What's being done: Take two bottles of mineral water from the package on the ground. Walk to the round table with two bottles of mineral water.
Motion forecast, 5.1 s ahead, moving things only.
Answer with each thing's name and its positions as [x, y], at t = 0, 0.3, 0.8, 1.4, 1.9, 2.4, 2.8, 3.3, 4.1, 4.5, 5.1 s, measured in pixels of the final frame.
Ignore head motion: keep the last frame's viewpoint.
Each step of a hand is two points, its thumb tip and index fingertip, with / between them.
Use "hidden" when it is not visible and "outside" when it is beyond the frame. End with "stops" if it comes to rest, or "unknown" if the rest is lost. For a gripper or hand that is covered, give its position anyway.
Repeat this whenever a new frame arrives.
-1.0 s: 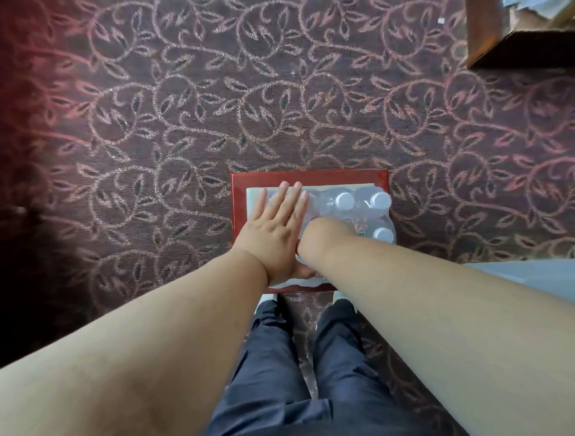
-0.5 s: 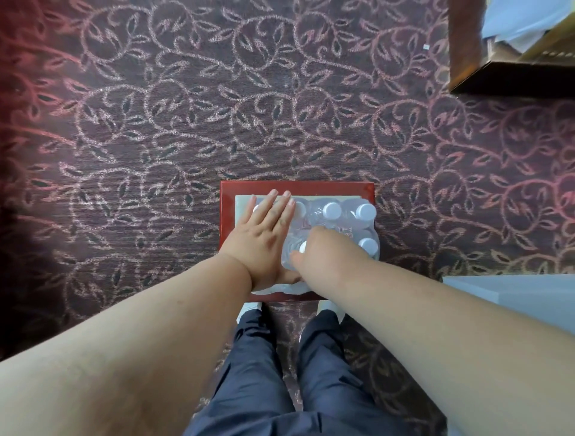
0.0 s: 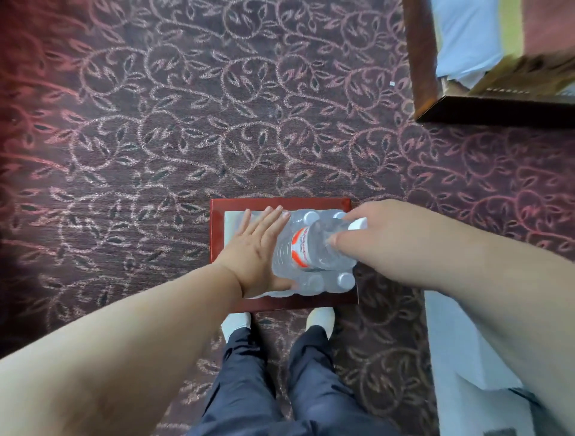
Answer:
clear water bottle with white cap and red-white label: [307, 248] [296, 232] [269, 249] [270, 245] [270, 245] [276, 236] [229, 251] hidden hidden hidden hidden
clear water bottle with white cap and red-white label: hidden hidden hidden hidden [315, 232] [321, 233] [307, 243] hidden hidden hidden hidden
left hand: [299, 281]/[280, 205] [310, 260]/[297, 226] [289, 241]/[263, 254] [283, 236]/[262, 247] [286, 235]/[263, 239] [287, 229]/[282, 225] [259, 246]/[236, 202] unknown
right hand: [328, 236]/[341, 247] [299, 175]/[322, 209] [301, 258]/[302, 245] [313, 257]/[318, 258] [334, 219]/[340, 202] [334, 156]/[322, 169] [285, 79]/[267, 120] unknown

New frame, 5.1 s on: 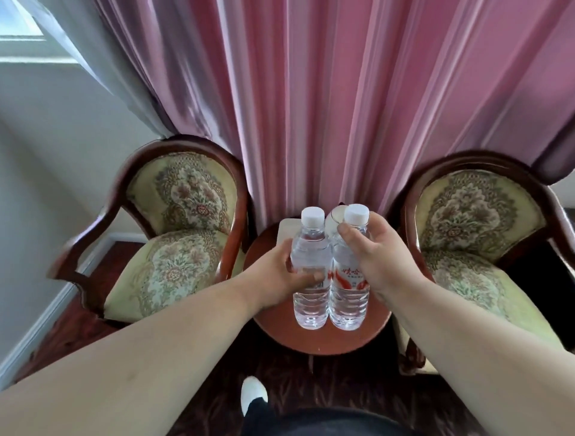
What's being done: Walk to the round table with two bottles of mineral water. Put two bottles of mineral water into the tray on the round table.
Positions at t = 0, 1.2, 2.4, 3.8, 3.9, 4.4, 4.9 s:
clear water bottle with white cap and red-white label: [312, 270] [292, 212] [289, 211] stops
clear water bottle with white cap and red-white label: [350, 270] [306, 212] stops
left hand: [326, 275]/[313, 241] [295, 220]/[293, 210] [285, 206]/[296, 198] [286, 204]/[292, 193] [287, 204]/[292, 189] stops
right hand: [336, 221]/[341, 219] [304, 203]/[305, 197] [301, 208]/[306, 197] [300, 216]/[301, 203] [302, 212]/[301, 207] [303, 216]/[304, 204] [301, 215]/[303, 203]

